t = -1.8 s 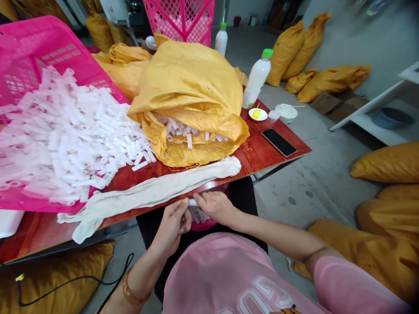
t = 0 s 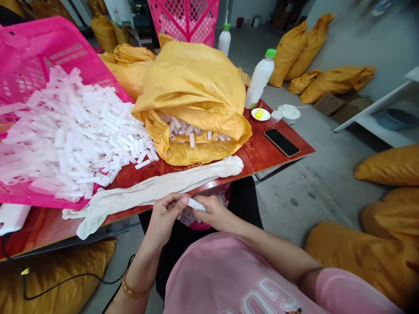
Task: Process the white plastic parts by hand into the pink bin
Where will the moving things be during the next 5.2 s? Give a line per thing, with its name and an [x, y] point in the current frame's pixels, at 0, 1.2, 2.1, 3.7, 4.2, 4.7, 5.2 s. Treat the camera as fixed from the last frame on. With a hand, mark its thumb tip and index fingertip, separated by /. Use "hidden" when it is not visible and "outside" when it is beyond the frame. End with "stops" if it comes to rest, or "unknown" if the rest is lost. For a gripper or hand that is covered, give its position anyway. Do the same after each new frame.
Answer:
white plastic insert: hidden [151, 177] [185, 194] hidden hidden hidden hidden
white plastic sleeve: hidden [194, 151] [200, 197] hidden hidden hidden hidden
white plastic insert: hidden hidden hidden hidden [144, 166] [177, 181] [185, 192]
white plastic sleeve: hidden hidden hidden hidden hidden [199, 184] [202, 194]
left hand: [188, 196]/[190, 196] [152, 178]/[151, 176] [176, 194]/[175, 190] [144, 154]/[143, 154] [148, 165]/[145, 164] [179, 185]/[175, 179] [191, 193]/[191, 190]
right hand: [193, 212]/[192, 214] [193, 155]/[190, 151] [193, 204]/[190, 201] [208, 207]/[202, 201] [177, 130]/[176, 126] [191, 192]/[191, 192] [196, 203]/[195, 200]

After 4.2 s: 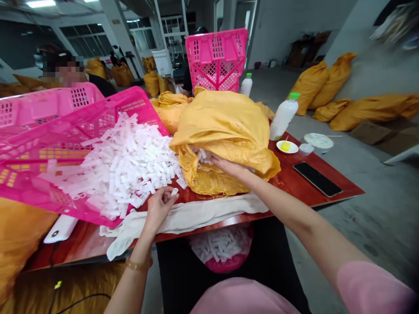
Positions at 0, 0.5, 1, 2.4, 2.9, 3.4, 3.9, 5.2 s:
white plastic insert: [174, 193] [206, 216] [213, 228] [231, 236] hidden hidden hidden hidden
white plastic sleeve: hidden [227, 221] [230, 233] [237, 240] [222, 237] hidden hidden hidden
white plastic insert: hidden hidden hidden hidden hidden hidden [179, 207] [220, 231]
white plastic sleeve: hidden hidden hidden hidden hidden hidden [223, 205] [229, 235]
left hand: [177, 193]/[174, 191] [209, 221]/[204, 213] [220, 231]/[218, 226] [244, 252]/[236, 252] [187, 226]/[185, 222] [154, 199]/[154, 195] [182, 209]/[179, 207] [219, 229]/[219, 237]
right hand: [206, 162]/[205, 158] [220, 230]/[218, 229] [224, 243]/[222, 239] [231, 249]/[228, 249] [236, 257]/[223, 235] [230, 168]/[224, 172] [226, 207]/[222, 199] [228, 243]/[225, 245]

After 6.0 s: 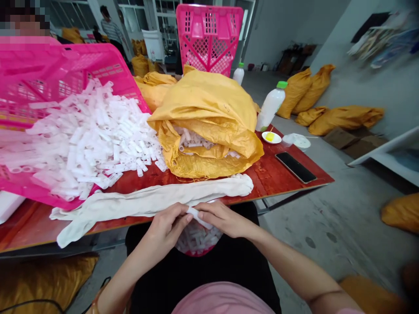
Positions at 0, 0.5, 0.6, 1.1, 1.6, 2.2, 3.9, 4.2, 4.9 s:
white plastic insert: [192, 211] [192, 223] [189, 219] [193, 228] [194, 231] [193, 216] hidden hidden hidden
white plastic sleeve: [204, 221] [201, 239] [198, 235] [200, 247] [202, 250] [200, 224] hidden hidden hidden
white plastic sleeve: hidden hidden hidden hidden hidden hidden [208, 151] [217, 181] [201, 206]
left hand: [192, 217]/[193, 223] [192, 226]/[194, 229] [190, 224]/[192, 229] [194, 229]/[194, 234] [196, 232]/[195, 239] [195, 232]/[196, 228] unknown
right hand: [196, 217]/[197, 226] [195, 222]/[195, 229] [195, 221]/[191, 229] [194, 235]/[197, 235] [195, 239]/[196, 237] [194, 236]/[195, 235] [208, 152]/[208, 155] [213, 183]/[208, 183] [201, 211]/[197, 207]

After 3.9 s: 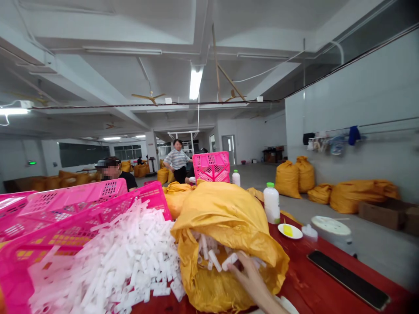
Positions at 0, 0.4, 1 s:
white plastic sleeve: [230, 261] [249, 313] outside
right hand: [230, 263]/[230, 266] outside outside

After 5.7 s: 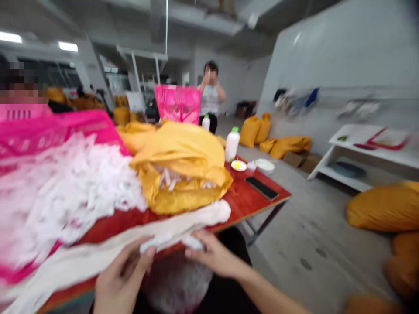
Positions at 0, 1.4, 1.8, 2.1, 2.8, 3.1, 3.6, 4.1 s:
white plastic insert: [149, 246] [178, 253] [174, 249] [172, 256] [171, 261] [183, 266] hidden hidden
white plastic sleeve: [193, 243] [189, 255] [183, 253] [186, 269] [179, 267] [189, 269] hidden hidden
left hand: [153, 253]/[151, 239] [176, 249]/[173, 268] [172, 250]/[170, 269] [172, 260]/[175, 267] [173, 272]/[176, 273] [146, 238]/[150, 233] [112, 216]/[108, 216] [116, 210]/[110, 217]
right hand: [185, 256]/[181, 244] [183, 263]/[179, 261] [178, 262]/[176, 267] [176, 259]/[176, 271] [176, 275]/[175, 280] [190, 277]/[182, 274] [175, 186]/[166, 187] [184, 200]/[183, 199]

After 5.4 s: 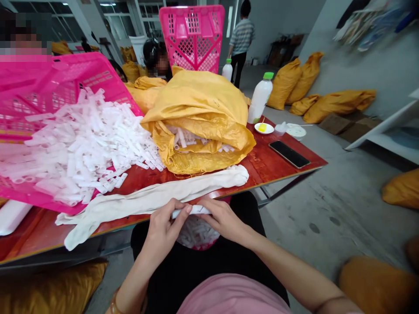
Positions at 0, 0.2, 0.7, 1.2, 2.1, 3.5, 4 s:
white plastic insert: [181, 212] [191, 210] [189, 211] [189, 213] [195, 219] hidden hidden
white plastic sleeve: [200, 209] [197, 213] [200, 215] [198, 216] [202, 221] hidden hidden
white plastic insert: hidden hidden hidden hidden hidden [150, 191] [169, 200]
white plastic sleeve: hidden hidden hidden hidden hidden [199, 153] [200, 198]
left hand: [190, 207]/[188, 213] [188, 204]/[193, 199] [185, 213]/[189, 218] [185, 213]/[185, 226] [172, 210]/[175, 204] [151, 195]/[155, 192] [171, 200]/[169, 194]
right hand: [197, 213]/[193, 211] [193, 216]/[189, 211] [195, 223]/[195, 226] [194, 220]/[193, 221] [197, 227]/[194, 223] [194, 156]/[198, 150] [191, 204]/[195, 206]

